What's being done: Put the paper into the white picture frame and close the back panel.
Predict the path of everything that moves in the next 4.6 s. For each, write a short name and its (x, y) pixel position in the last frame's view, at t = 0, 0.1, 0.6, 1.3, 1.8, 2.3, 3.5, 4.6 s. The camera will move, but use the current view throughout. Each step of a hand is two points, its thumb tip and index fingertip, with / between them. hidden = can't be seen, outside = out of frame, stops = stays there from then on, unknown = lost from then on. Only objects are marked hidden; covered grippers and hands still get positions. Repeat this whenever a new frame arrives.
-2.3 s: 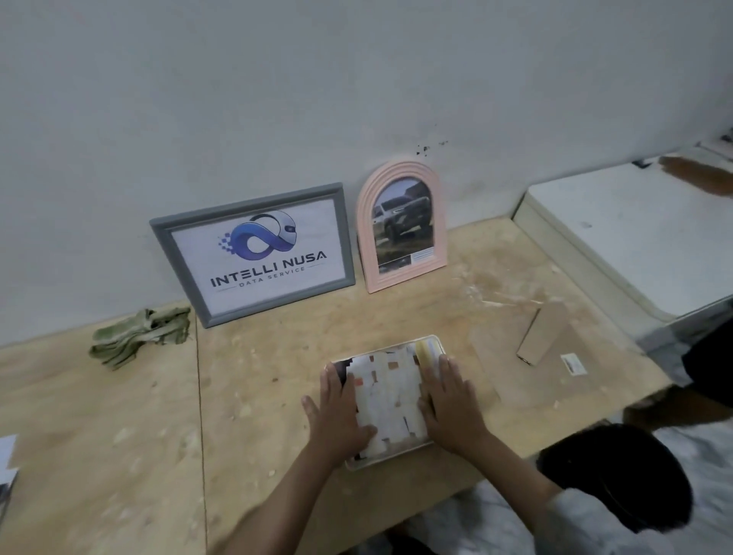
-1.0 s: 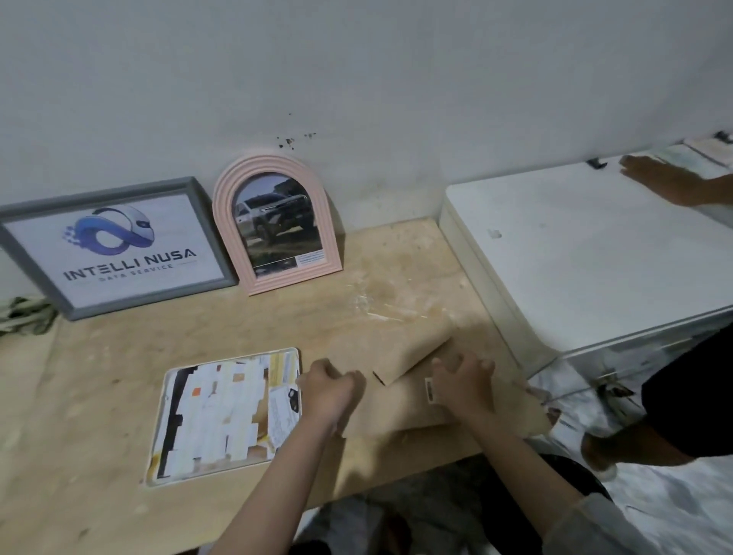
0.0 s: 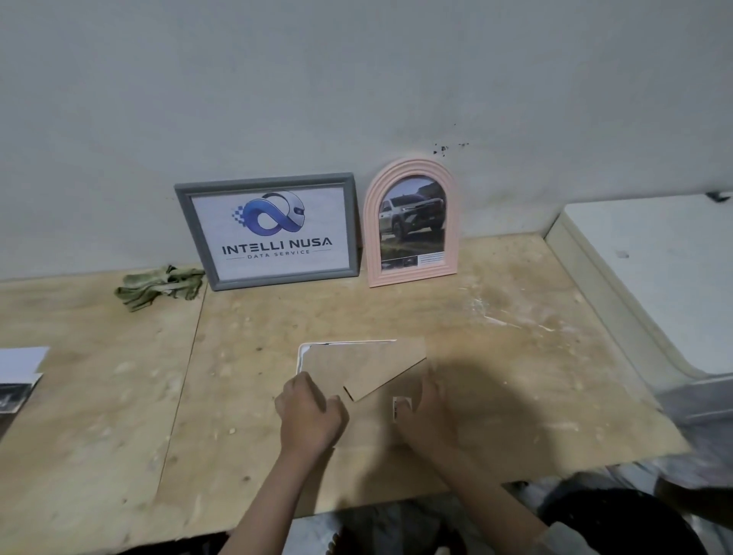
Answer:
brown back panel with stand: (366, 395) (363, 393) (358, 392) (359, 392) (358, 391) (358, 391) (358, 391) (347, 397)
left hand: (333, 396)/(315, 397) (329, 396)/(310, 394) (326, 406)/(305, 399) (320, 430)/(301, 353) (307, 436)/(305, 351) (307, 445)/(305, 349) (304, 458)/(315, 350) (299, 385)/(302, 392)
right hand: (403, 396)/(427, 365) (400, 396)/(414, 382) (394, 421)/(407, 394) (412, 423)/(407, 362) (411, 417)/(408, 359) (414, 425)/(406, 343) (412, 426)/(384, 339) (389, 401)/(408, 377)

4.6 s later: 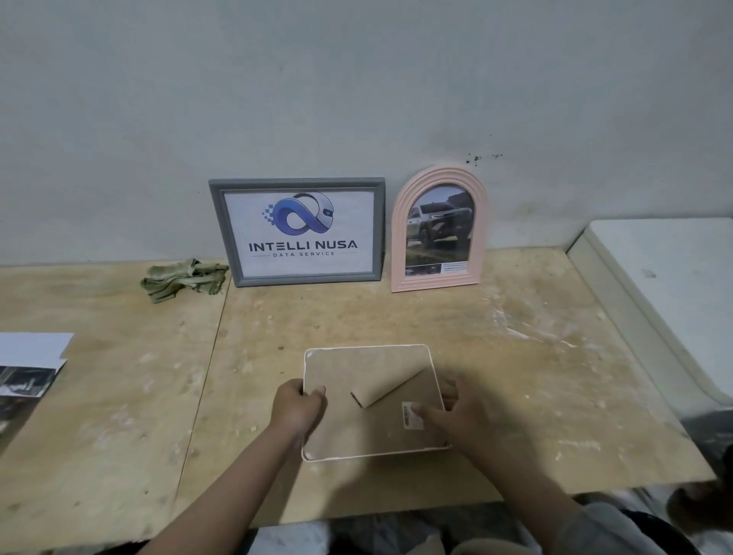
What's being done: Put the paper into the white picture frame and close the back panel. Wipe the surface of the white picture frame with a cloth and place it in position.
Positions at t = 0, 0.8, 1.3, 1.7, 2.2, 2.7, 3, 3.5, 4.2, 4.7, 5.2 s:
white picture frame: (372, 402) (351, 298) (343, 290) (338, 293) (287, 299) (85, 330) (33, 325) (25, 317) (61, 276) (71, 255) (49, 257)
green cloth: (183, 279) (183, 279) (183, 279) (183, 279) (183, 279) (183, 279) (166, 277) (113, 233) (138, 322) (94, 207) (123, 317)
left hand: (322, 387)/(324, 394) (251, 281)/(277, 304) (291, 325)/(321, 311) (293, 319)/(327, 307) (238, 339)/(257, 335) (17, 377)/(42, 365) outside outside outside/(19, 310) (5, 292)/(25, 296) outside/(4, 298)
right hand: (412, 408)/(432, 386) (408, 301)/(398, 305) (403, 271)/(385, 280) (406, 275)/(375, 281) (346, 286)/(328, 299) (176, 292)/(180, 302) (182, 292)/(165, 264) (144, 238)/(118, 219) (171, 321)/(143, 316) (138, 208)/(99, 188) (148, 304)/(129, 313)

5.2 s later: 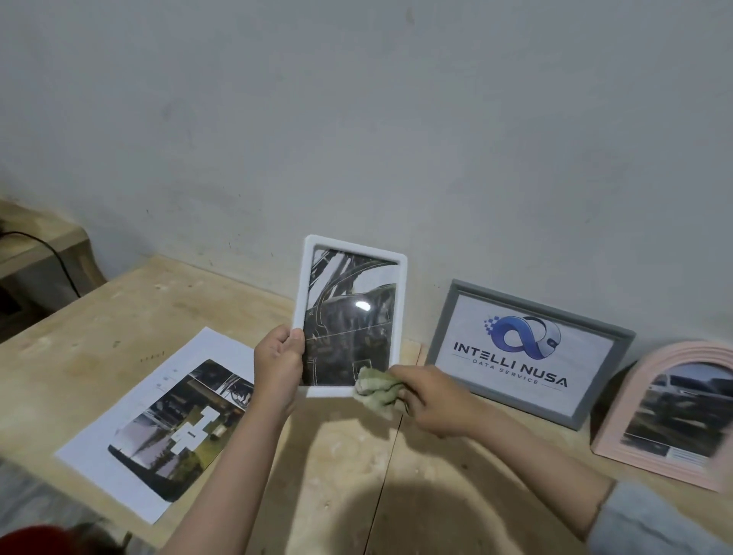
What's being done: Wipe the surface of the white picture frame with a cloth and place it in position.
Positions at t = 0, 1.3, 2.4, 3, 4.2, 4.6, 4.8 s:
white picture frame: (349, 318) (380, 318) (401, 327) (397, 322) (407, 336) (412, 343) (395, 331)
green cloth: (379, 390) (376, 280) (383, 311) (398, 307) (412, 280) (400, 270) (422, 272)
left hand: (298, 331)/(311, 341) (322, 324)/(336, 332) (355, 322)/(363, 336) (346, 329)/(356, 343) (357, 323)/(367, 338) (351, 328)/(359, 348) (335, 326)/(345, 344)
right hand: (407, 388)/(385, 389) (412, 299)/(387, 258) (416, 338)/(380, 293) (414, 310)/(392, 291) (452, 298)/(417, 260) (438, 283)/(405, 258) (455, 282)/(428, 258)

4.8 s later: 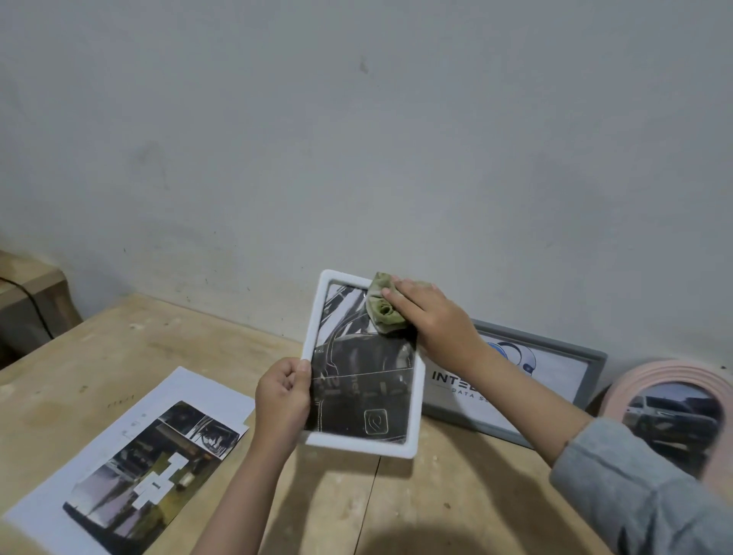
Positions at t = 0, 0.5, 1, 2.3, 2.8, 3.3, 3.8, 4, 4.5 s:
white picture frame: (363, 364) (358, 346) (353, 341) (360, 366) (303, 361) (264, 377) (279, 381) (340, 387) (617, 489)
green cloth: (387, 303) (398, 352) (395, 358) (360, 449) (385, 419) (340, 375) (363, 394) stops
left hand: (302, 361)/(311, 380) (300, 352)/(312, 363) (303, 345)/(311, 363) (318, 368)/(328, 375) (261, 364)/(271, 373) (217, 388)/(226, 394) (231, 388)/(240, 399) (287, 378)/(300, 389) (556, 442)/(567, 430)
right hand: (420, 312)/(393, 289) (436, 373)/(402, 344) (429, 374)/(399, 346) (389, 456)/(354, 453) (420, 423)/(382, 416) (363, 384)/(340, 365) (346, 354)/(334, 358) (399, 377)/(388, 368) (697, 542)/(694, 512)

